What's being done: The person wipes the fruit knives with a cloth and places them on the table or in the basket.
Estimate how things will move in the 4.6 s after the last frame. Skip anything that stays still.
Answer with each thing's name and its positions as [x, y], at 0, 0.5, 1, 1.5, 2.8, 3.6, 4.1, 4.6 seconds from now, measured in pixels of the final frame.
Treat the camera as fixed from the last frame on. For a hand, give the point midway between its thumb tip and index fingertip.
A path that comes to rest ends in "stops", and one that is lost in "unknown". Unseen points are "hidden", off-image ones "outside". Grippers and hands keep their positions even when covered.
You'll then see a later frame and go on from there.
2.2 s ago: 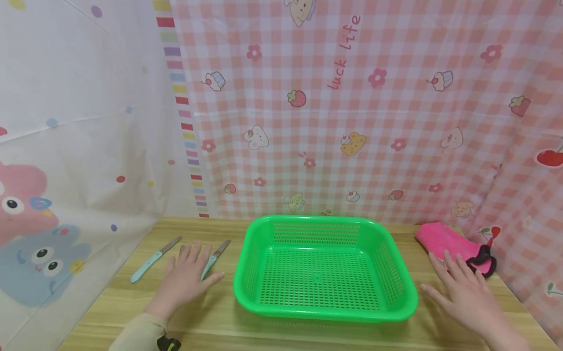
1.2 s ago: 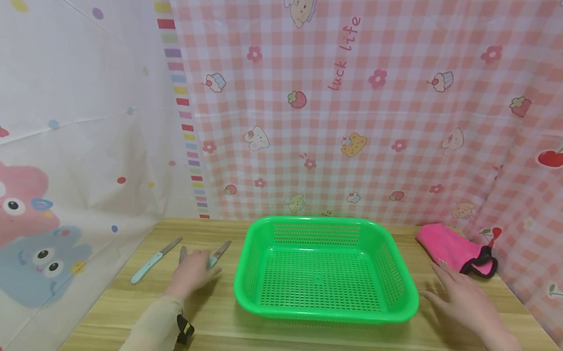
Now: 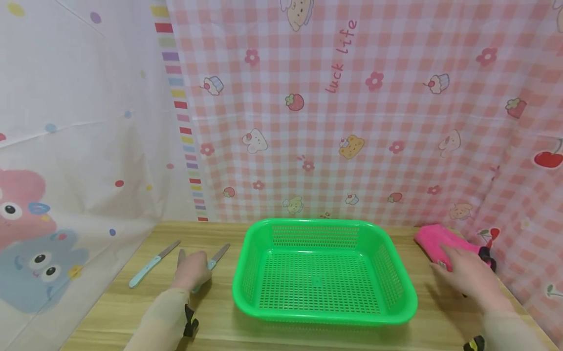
fruit knife with light blue handle: [212, 263] [213, 263] [213, 262] [206, 259] [219, 267] [238, 261] [246, 259] [259, 250]
pink cloth with black trim: [446, 244] [446, 244] [440, 246] [440, 246] [440, 244] [437, 253] [453, 247] [454, 229]
left hand: [210, 268] [210, 270] [210, 266] [206, 262] [222, 269] [240, 262] [250, 257] [263, 246]
right hand: [426, 252] [428, 243] [432, 234] [433, 234] [427, 243] [426, 244] [444, 246] [442, 230]

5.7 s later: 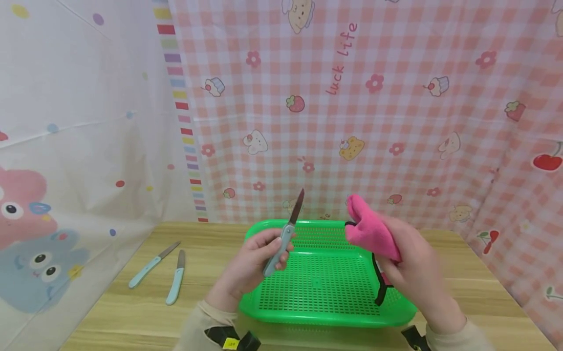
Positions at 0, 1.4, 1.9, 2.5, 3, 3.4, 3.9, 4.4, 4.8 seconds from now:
fruit knife with light blue handle: [287, 232] [293, 259] [300, 251] [304, 252] [294, 246] [294, 246] [291, 261] [292, 268] [300, 259]
pink cloth with black trim: [374, 233] [320, 247] [329, 231] [348, 218] [350, 222] [332, 236] [317, 250] [317, 248] [325, 239]
left hand: [289, 235] [298, 247] [300, 249] [303, 252] [295, 245] [295, 245] [295, 250] [298, 253] [301, 256]
right hand: [371, 230] [317, 238] [328, 226] [346, 214] [350, 219] [334, 232] [318, 245] [319, 244] [325, 236]

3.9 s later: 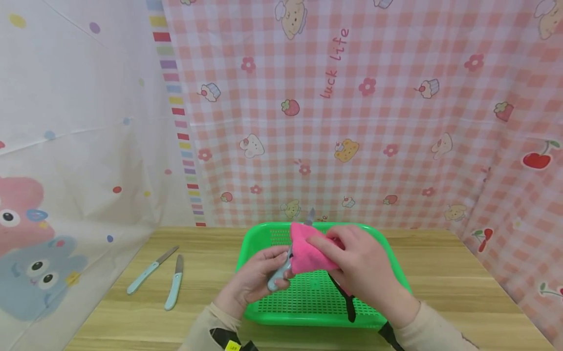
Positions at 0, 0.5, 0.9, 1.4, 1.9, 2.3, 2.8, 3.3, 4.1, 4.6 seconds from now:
fruit knife with light blue handle: [288, 262] [289, 269] [297, 260] [302, 259] [293, 257] [286, 250] [286, 250] [292, 252] [288, 275] [291, 271]
pink cloth with black trim: [313, 251] [313, 248] [321, 240] [329, 229] [342, 224] [340, 228] [329, 239] [319, 243] [311, 249] [314, 246]
left hand: [291, 251] [295, 254] [298, 257] [302, 259] [294, 256] [287, 249] [288, 248] [290, 250] [298, 255] [298, 256]
right hand: [314, 246] [315, 244] [322, 237] [332, 226] [346, 225] [343, 229] [332, 238] [325, 239] [312, 245] [316, 240]

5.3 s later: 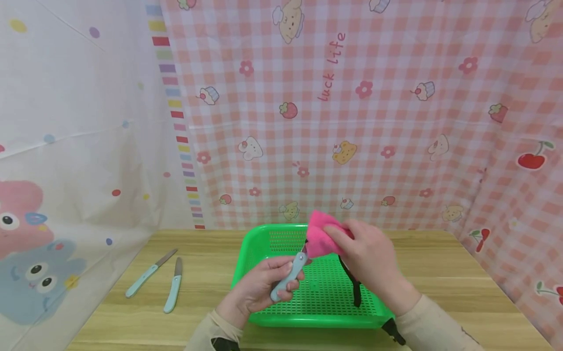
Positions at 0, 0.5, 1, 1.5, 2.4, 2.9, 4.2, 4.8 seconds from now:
fruit knife with light blue handle: [298, 262] [289, 257] [281, 254] [277, 251] [277, 240] [282, 239] [295, 244] [292, 246]
pink cloth with black trim: [325, 236] [346, 228] [359, 229] [371, 230] [366, 240] [352, 243] [322, 246] [342, 236]
left hand: [300, 260] [291, 256] [283, 254] [277, 249] [275, 240] [278, 238] [287, 242] [285, 243]
right hand: [324, 233] [346, 228] [359, 229] [373, 229] [366, 239] [355, 241] [321, 241] [342, 233]

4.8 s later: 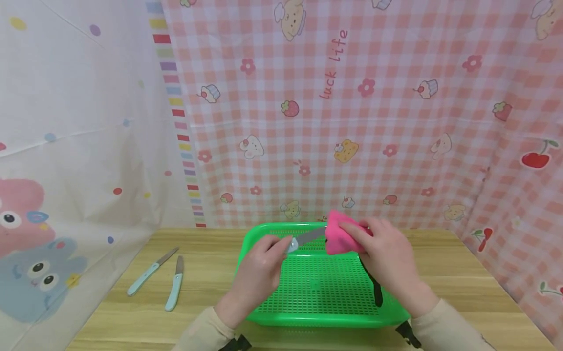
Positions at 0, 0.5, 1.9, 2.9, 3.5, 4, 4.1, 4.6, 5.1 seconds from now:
fruit knife with light blue handle: [293, 245] [290, 239] [299, 242] [290, 231] [299, 232] stops
pink cloth with black trim: [344, 235] [349, 235] [331, 238] [351, 227] [322, 241] [324, 240] [326, 239] [338, 235] [349, 232]
left hand: [286, 242] [284, 238] [289, 240] [281, 230] [293, 230] [294, 232] [295, 232] [292, 234] [289, 231]
right hand: [343, 232] [350, 233] [332, 237] [353, 230] [323, 238] [324, 237] [326, 237] [336, 233] [349, 231]

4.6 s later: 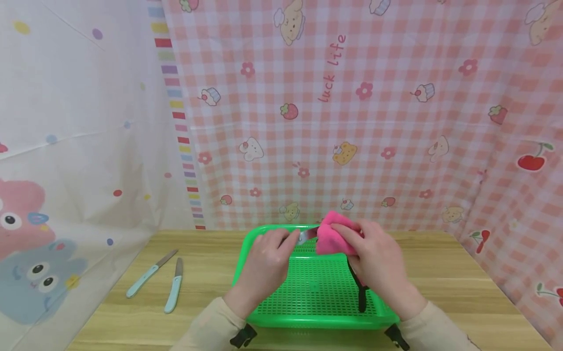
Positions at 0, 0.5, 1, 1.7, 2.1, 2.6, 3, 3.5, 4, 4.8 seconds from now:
fruit knife with light blue handle: [299, 238] [297, 234] [294, 230] [303, 228] [311, 228] [311, 234] [307, 241] [302, 251] [297, 259] [296, 264]
pink cloth with black trim: [337, 236] [348, 233] [371, 234] [421, 243] [427, 248] [431, 252] stops
left hand: [291, 235] [289, 232] [285, 229] [299, 227] [306, 226] [307, 233] [304, 239] [300, 249] [295, 256] [296, 257]
right hand: [334, 235] [348, 232] [372, 231] [420, 240] [425, 247] [428, 250] stops

